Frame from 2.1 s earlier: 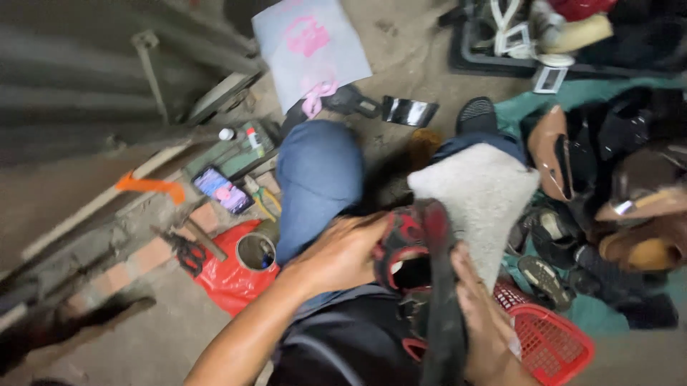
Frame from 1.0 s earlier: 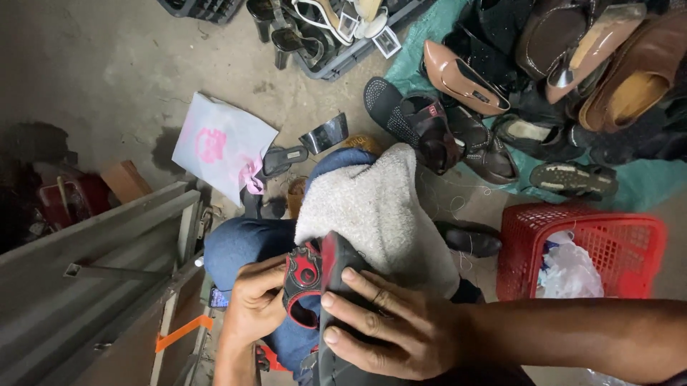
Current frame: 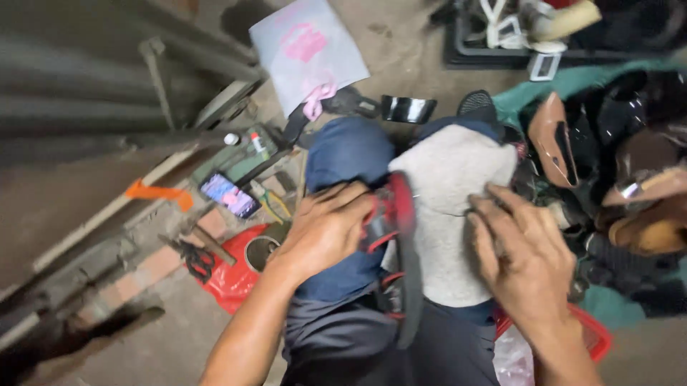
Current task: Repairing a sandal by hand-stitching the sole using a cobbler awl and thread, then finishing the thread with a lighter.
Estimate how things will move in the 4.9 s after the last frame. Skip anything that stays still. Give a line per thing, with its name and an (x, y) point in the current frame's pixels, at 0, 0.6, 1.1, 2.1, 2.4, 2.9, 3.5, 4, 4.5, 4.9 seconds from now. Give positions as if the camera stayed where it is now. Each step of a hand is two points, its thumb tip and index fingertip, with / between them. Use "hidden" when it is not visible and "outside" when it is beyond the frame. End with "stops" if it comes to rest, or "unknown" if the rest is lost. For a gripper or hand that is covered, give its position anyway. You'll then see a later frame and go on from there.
red and black sandal: (395, 255) (396, 252) (403, 252) (397, 252) (399, 250) (401, 250) (407, 251) (408, 250) (402, 252) (400, 252)
cobbler awl: hidden hidden hidden hidden hidden hidden hidden hidden (308, 228) (340, 227)
black thread: (445, 213) (451, 217) hidden hidden hidden hidden hidden hidden (344, 200) (435, 211)
left hand: (355, 217)/(368, 217) (369, 216)/(379, 209) (365, 216)/(374, 216) (376, 234)/(371, 222) (380, 216)/(373, 213) (380, 212)/(375, 205) (397, 215)/(388, 209) (394, 216)/(363, 207) (337, 235)/(304, 233) (371, 229)/(366, 194)
right hand: (476, 216)/(474, 201) (502, 259)/(491, 253) (434, 224)/(441, 199) (431, 220)/(424, 199) (441, 226)/(426, 194) (450, 238)/(406, 192) (435, 237)/(410, 194) (433, 234)/(402, 191) (432, 237)/(404, 194) (473, 250)/(466, 258)

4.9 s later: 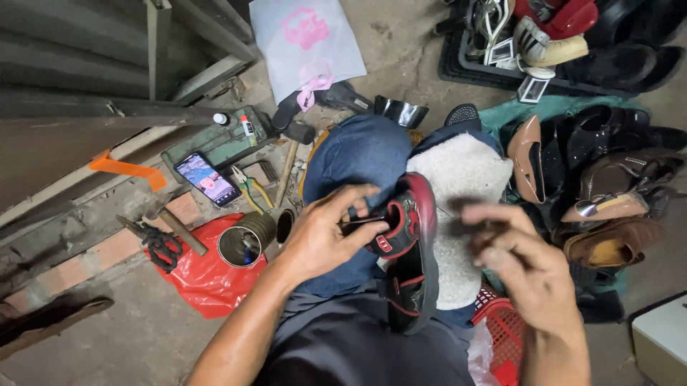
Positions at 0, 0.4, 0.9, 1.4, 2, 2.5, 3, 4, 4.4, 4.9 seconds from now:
red and black sandal: (409, 252) (415, 249) (426, 248) (474, 265) (462, 258) stops
cobbler awl: (349, 223) (369, 215) (387, 230) (430, 266) (417, 244) (400, 226) (431, 246) (417, 223) (430, 249) (426, 234)
black thread: (449, 214) (406, 204) (352, 191) (374, 203) (375, 202) (360, 198) (372, 200) (362, 200) (364, 200) (377, 204)
left hand: (381, 227)/(378, 192) (386, 211)/(376, 190) (397, 217)/(396, 217) (438, 268)/(459, 255) (444, 239)/(441, 229) (436, 221)/(430, 223) (456, 238)/(463, 226) (461, 233)/(462, 234) (454, 230)/(453, 206) (473, 237)/(470, 242)
right hand: (485, 255)/(474, 262) (475, 258)/(479, 281) (427, 282)/(466, 216) (489, 272)/(508, 223) (484, 257)/(478, 245) (493, 263)/(467, 245) (500, 264)/(468, 243) (484, 256)/(464, 249) (492, 259)/(464, 244) (493, 256)/(461, 243)

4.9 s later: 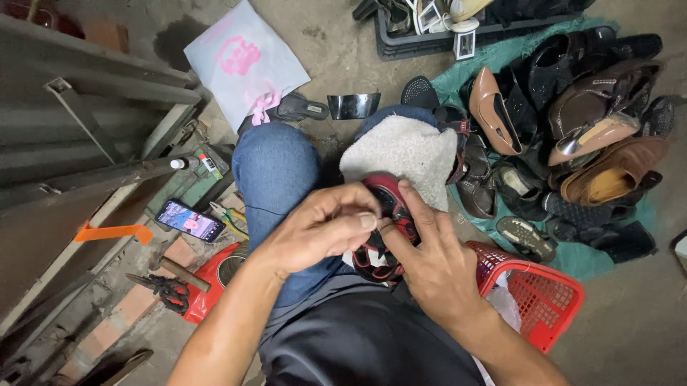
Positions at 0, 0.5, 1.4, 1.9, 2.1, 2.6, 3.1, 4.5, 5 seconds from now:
red and black sandal: (386, 234) (378, 229) (384, 227) (382, 236) (366, 222) (333, 238) (349, 233) (338, 238) (360, 224)
cobbler awl: (338, 225) (331, 212) (377, 217) (301, 260) (266, 244) (236, 262) (321, 236) hidden (342, 250)
black thread: (268, 211) (264, 212) (268, 211) (336, 254) (302, 214) (285, 230) (376, 212) (404, 197) (397, 196)
left hand: (373, 217)/(376, 222) (365, 203)/(350, 210) (367, 209)/(366, 208) (332, 259)/(330, 260) (279, 245)/(284, 232) (234, 270)/(240, 255) (314, 226)/(315, 210) (288, 225)/(308, 212) (351, 230)/(338, 211)
right hand: (418, 228)/(386, 223) (416, 231)/(384, 221) (428, 236)/(391, 226) (430, 245)/(394, 198) (399, 216)/(376, 170) (340, 218)/(350, 168) (388, 221)/(387, 226) (363, 218)/(361, 222) (429, 181)/(439, 209)

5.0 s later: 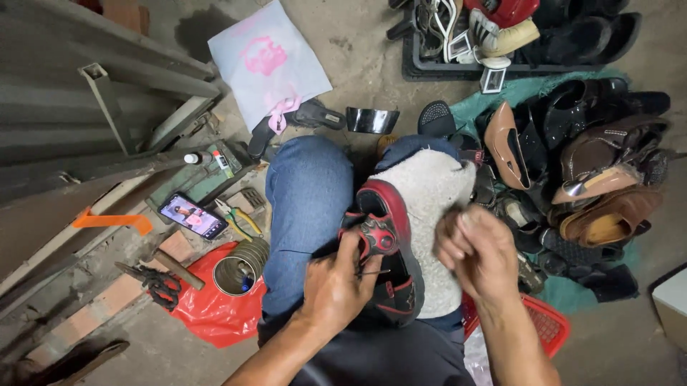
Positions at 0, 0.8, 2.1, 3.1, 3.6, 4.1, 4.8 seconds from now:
red and black sandal: (383, 251) (414, 272) (420, 271) (435, 273) (449, 268) (437, 272) (441, 279)
cobbler awl: (363, 274) (403, 345) (347, 293) (352, 308) (360, 343) hidden hidden
black thread: (429, 231) hidden (387, 261) (405, 300) (414, 319) (460, 287) (448, 256)
left hand: (373, 255)/(362, 235) (411, 306)/(407, 276) (380, 275)/(379, 269) (393, 301)/(392, 305) (374, 333)/(384, 318) (224, 210)/(223, 208) (227, 174)/(224, 184)
right hand: (465, 221)/(470, 250) (493, 277)/(497, 234) (442, 300)/(440, 262) (442, 270)/(468, 259) (469, 270)/(480, 263) (463, 275)/(473, 278) (449, 295)/(449, 285)

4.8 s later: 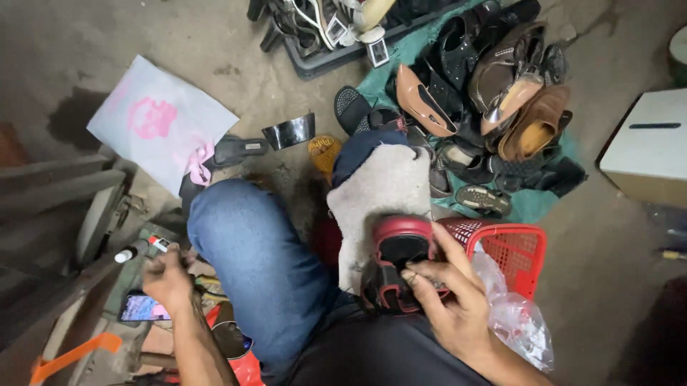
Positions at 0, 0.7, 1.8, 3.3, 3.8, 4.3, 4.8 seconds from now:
red and black sandal: (400, 266) (278, 254) (307, 277) (304, 266) (304, 257) (305, 254) (303, 264)
lighter with red top: (161, 244) (267, 342) (309, 324) (311, 307) (314, 294) (317, 294) (292, 352)
black thread: (405, 244) (381, 228) stops
left hand: (171, 248)/(172, 260) (271, 342)/(288, 314) (306, 306)/(317, 337) (299, 289)/(327, 306) (305, 269)/(314, 299) (306, 270)/(320, 295) (318, 320)/(314, 316)
right hand: (413, 277)/(409, 268) (288, 277)/(289, 278) (332, 327)/(325, 318) (331, 318)/(320, 306) (329, 307)/(319, 300) stops

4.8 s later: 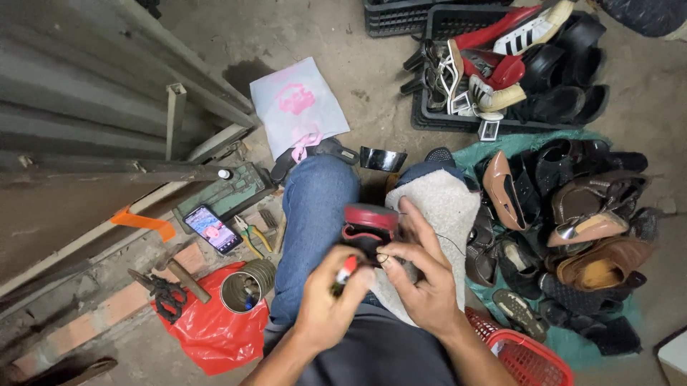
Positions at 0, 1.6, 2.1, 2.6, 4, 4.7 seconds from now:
red and black sandal: (370, 231) (368, 242) (368, 242) (368, 242) (361, 237) (369, 253)
lighter with red top: (343, 274) hidden hidden (177, 237) (186, 259) (290, 283)
red plastic basket: (524, 352) (524, 352) outside (508, 361) (500, 324) (500, 324)
left hand: (370, 267)/(365, 266) (386, 277)/(397, 274) (208, 207)/(197, 229) (197, 233)/(175, 221) (196, 248)/(194, 247) (327, 290)/(306, 248)
right hand: (386, 261)/(380, 251) (409, 290)/(393, 267) (534, 370)/(536, 359) (468, 338)/(486, 327) (385, 203)/(386, 182) (396, 226)/(401, 207)

